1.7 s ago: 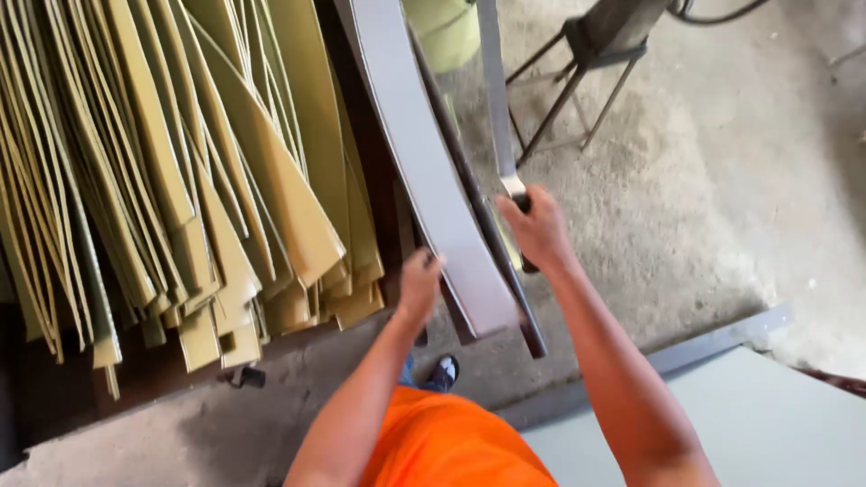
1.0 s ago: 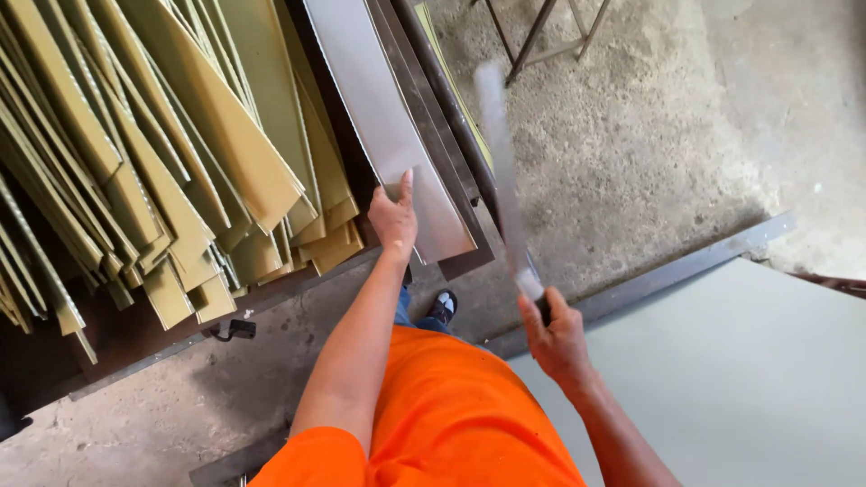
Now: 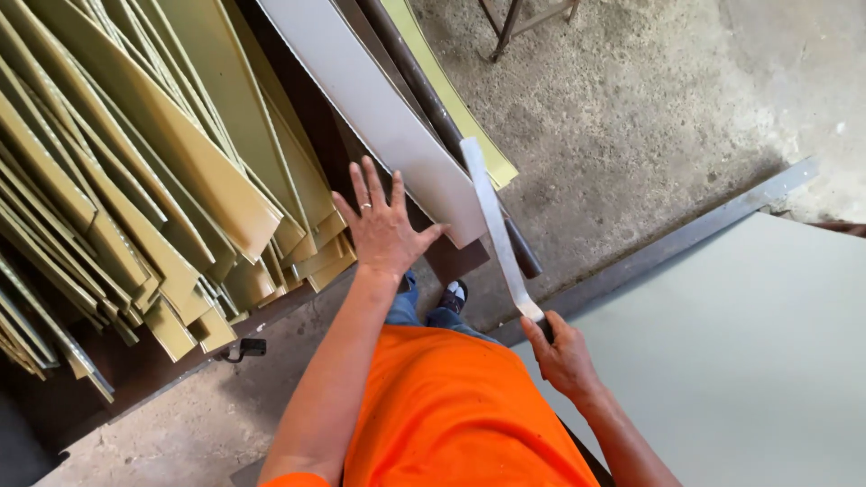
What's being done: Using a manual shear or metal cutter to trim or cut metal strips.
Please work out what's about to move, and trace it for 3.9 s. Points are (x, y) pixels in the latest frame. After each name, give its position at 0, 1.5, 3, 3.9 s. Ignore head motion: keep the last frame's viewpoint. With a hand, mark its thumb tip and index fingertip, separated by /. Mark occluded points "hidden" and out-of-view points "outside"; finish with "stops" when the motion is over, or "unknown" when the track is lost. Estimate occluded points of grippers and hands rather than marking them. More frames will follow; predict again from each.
curved grey sheet-metal strip: (368, 101) (352, 113) (376, 89) (371, 110)
flat steel beater bar with black handle: (498, 237) (512, 244) (515, 226) (513, 236)
left hand: (445, 233)/(391, 171) (452, 238)/(413, 140) (459, 239)/(409, 154) (372, 177)/(376, 192)
right hand: (526, 321)/(542, 340) (547, 317)/(556, 340) (538, 305)/(548, 327) (540, 315)/(554, 336)

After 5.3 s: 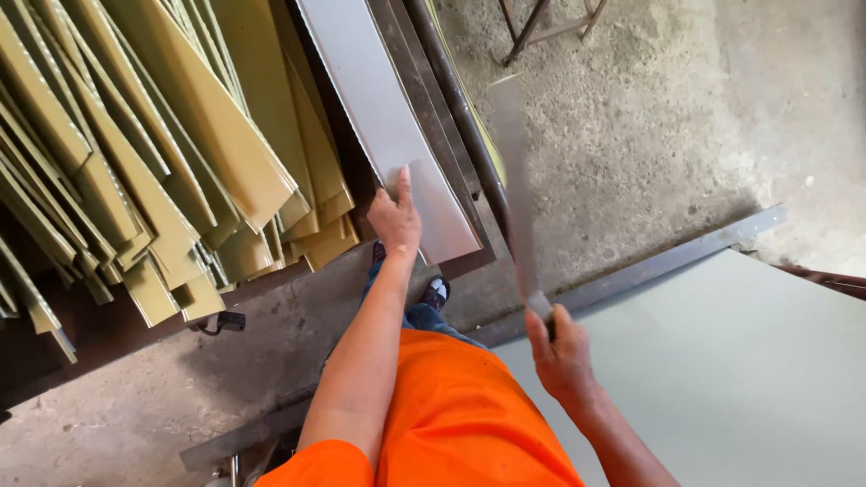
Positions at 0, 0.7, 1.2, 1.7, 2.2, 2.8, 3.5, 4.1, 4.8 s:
curved grey sheet-metal strip: (379, 108) (370, 94) (376, 84) (392, 48) (402, 68) (406, 65) (389, 97) (380, 103) (377, 106)
flat steel beater bar with black handle: (520, 214) (473, 195) (511, 211) (512, 207) (518, 168) (504, 168) (512, 191) (462, 214) (492, 250)
left hand: (406, 171)/(399, 199) (403, 169)/(398, 199) (409, 161)/(384, 178) (457, 137)/(445, 100) (436, 146)/(421, 112) (439, 150)/(423, 115) (385, 163)/(380, 183) (415, 203)/(408, 204) (413, 188)/(406, 187)
right hand: (523, 318)/(540, 333) (498, 282)/(517, 297) (520, 289)/(528, 311) (526, 288)/(533, 310) (529, 234)/(531, 260) (527, 226)/(532, 245) (539, 268)/(551, 285) (477, 316)/(499, 333) (503, 340)/(518, 357)

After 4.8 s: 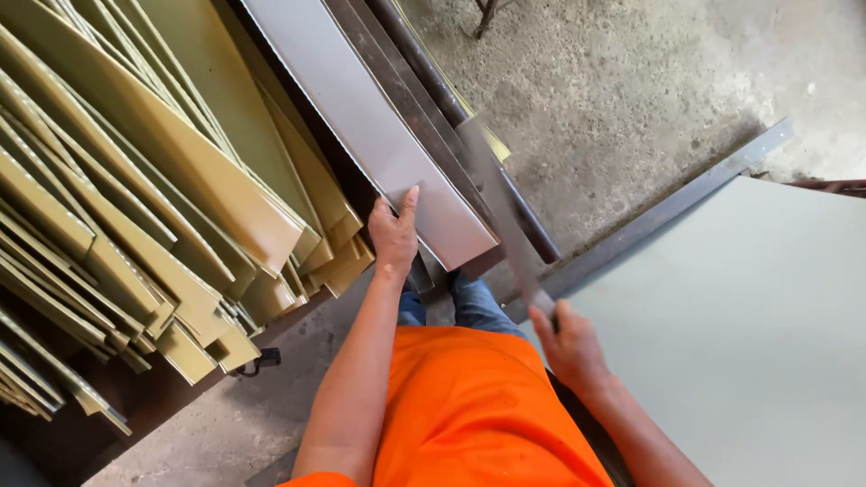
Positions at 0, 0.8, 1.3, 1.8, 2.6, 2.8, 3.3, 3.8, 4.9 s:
curved grey sheet-metal strip: (360, 122) (357, 109) (340, 109) (374, 112) (374, 111) (371, 100) (378, 104) (394, 108) (373, 104)
flat steel beater bar with black handle: (506, 227) (527, 248) (522, 235) (559, 243) (579, 290) (519, 285) (530, 261) (531, 239) (514, 199)
left hand: (415, 190)/(408, 190) (454, 205)/(394, 189) (454, 192)/(424, 151) (462, 227)/(434, 164) (477, 232)/(444, 169) (478, 232)/(447, 170) (479, 232)/(443, 168) (446, 192)/(401, 172) (414, 167)/(411, 185)
right hand: (538, 310)/(557, 323) (571, 316)/(586, 341) (569, 288)/(582, 315) (597, 289)/(611, 317) (592, 324)/(598, 350) (583, 326)/(582, 350) (576, 308)/(590, 335) (576, 306)/(593, 321) (541, 304)/(561, 314)

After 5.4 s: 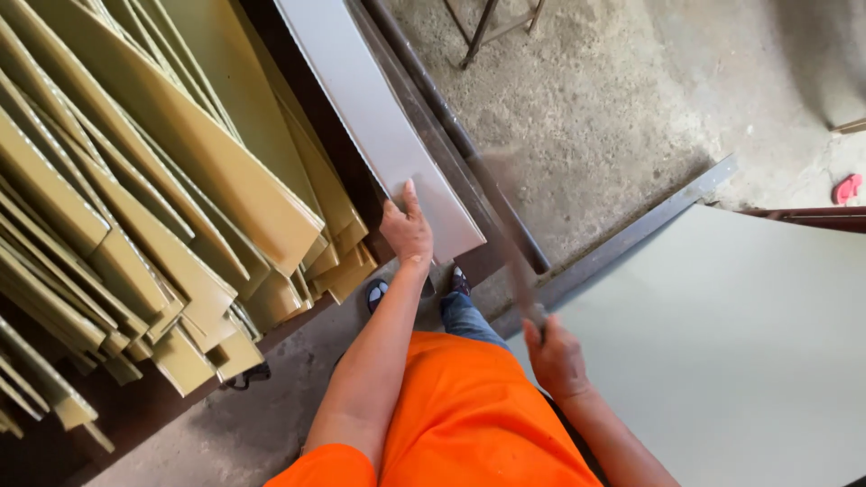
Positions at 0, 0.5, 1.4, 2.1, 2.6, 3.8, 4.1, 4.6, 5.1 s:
curved grey sheet-metal strip: (368, 119) (361, 118) (356, 111) (360, 120) (366, 132) (368, 125) (368, 117) (397, 165) (420, 195)
flat steel beater bar with black handle: (514, 250) (521, 228) (446, 182) (468, 191) (493, 177) (449, 163) (473, 144) (477, 126) (472, 119)
left hand: (409, 183)/(405, 202) (407, 182)/(405, 202) (400, 168)/(390, 186) (401, 168)/(395, 187) (415, 187)/(406, 201) (378, 136)/(368, 158) (381, 138)/(369, 156) (356, 127)/(355, 143) (383, 156)/(376, 174)
right hand: (531, 322)/(546, 331) (532, 320)/(548, 331) (493, 240)/(512, 247) (514, 262)/(534, 269) (525, 256)/(547, 272) (498, 230)/(517, 238) (497, 232)/(518, 240) (511, 227)/(530, 246) (497, 223)/(518, 235)

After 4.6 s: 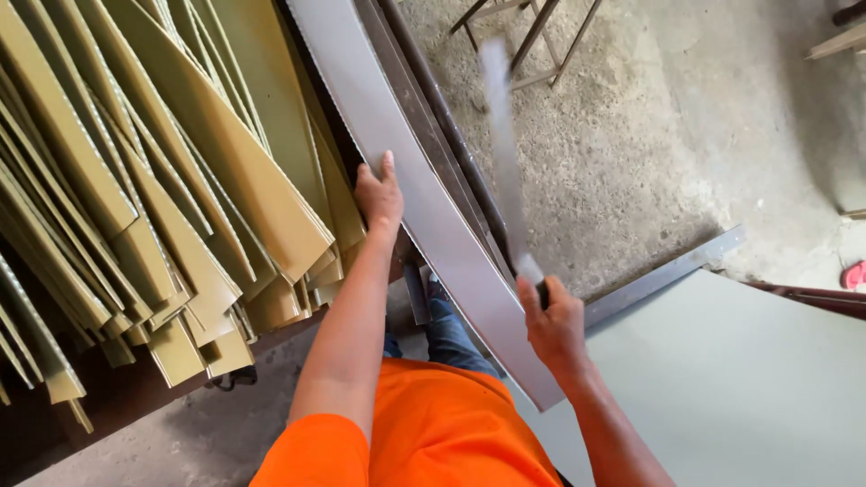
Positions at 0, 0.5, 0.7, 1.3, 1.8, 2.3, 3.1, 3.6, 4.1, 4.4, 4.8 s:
curved grey sheet-metal strip: (419, 200) (436, 233) (438, 231) (435, 235) (438, 245) (440, 242) (438, 253) (440, 234) (428, 225) (433, 234) (434, 235)
flat steel beater bar with black handle: (509, 183) (503, 175) (479, 233) (491, 230) (450, 179) (468, 175) (447, 204) (412, 110) (416, 69) (411, 62) (399, 39)
left hand: (389, 158)/(383, 172) (408, 190)/(396, 204) (410, 189)/(399, 202) (385, 157)/(370, 173) (384, 156)/(374, 172) (386, 156)/(376, 173) (384, 151)/(339, 47) (390, 150)/(342, 46) (388, 153)/(343, 49) stops
right hand: (524, 285)/(538, 306) (510, 277)/(527, 292) (513, 295)/(531, 306) (512, 307)/(528, 322) (483, 247)/(497, 258) (488, 253)/(507, 265) (472, 269)/(488, 281) (447, 171)/(465, 183) (437, 164)/(458, 181) (445, 154)/(464, 171) (424, 132)/(448, 148)

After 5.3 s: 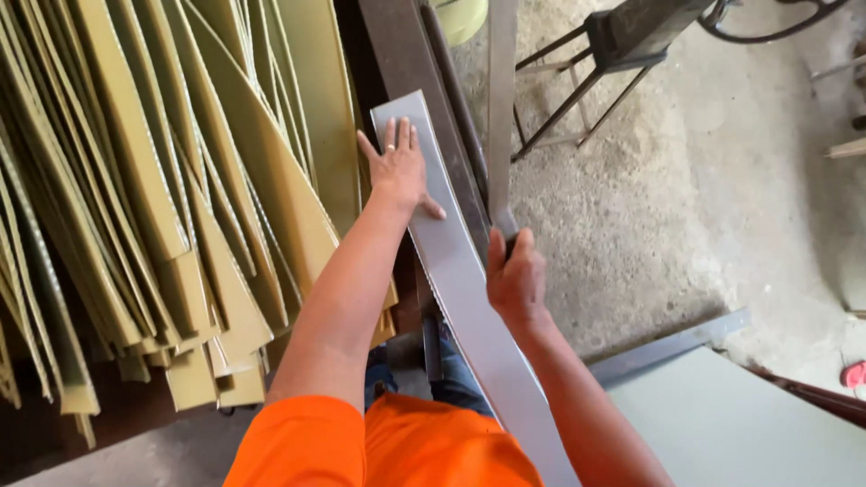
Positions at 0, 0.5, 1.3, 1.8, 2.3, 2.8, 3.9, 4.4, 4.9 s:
curved grey sheet-metal strip: (471, 308) (473, 325) (468, 379) (431, 185) (419, 171) (431, 208) (429, 221) stops
flat steel beater bar with black handle: (499, 129) (502, 240) (619, 263) (547, 272) (525, 330) (528, 349) (567, 339) (489, 371) (536, 360)
left hand: (434, 227)/(408, 125) (436, 229)/(411, 129) (427, 338)/(399, 323) (425, 283)/(402, 302) (450, 256)/(428, 228) (470, 266)/(465, 237) (458, 272)/(447, 244) stops
right hand: (487, 234)/(504, 249) (514, 318)/(532, 334) (612, 350)/(623, 355) (555, 341)/(557, 346) (545, 397)/(556, 404) (536, 420)/(538, 435) (576, 405)/(579, 434) (539, 430)/(544, 451) (538, 391)/(534, 409)

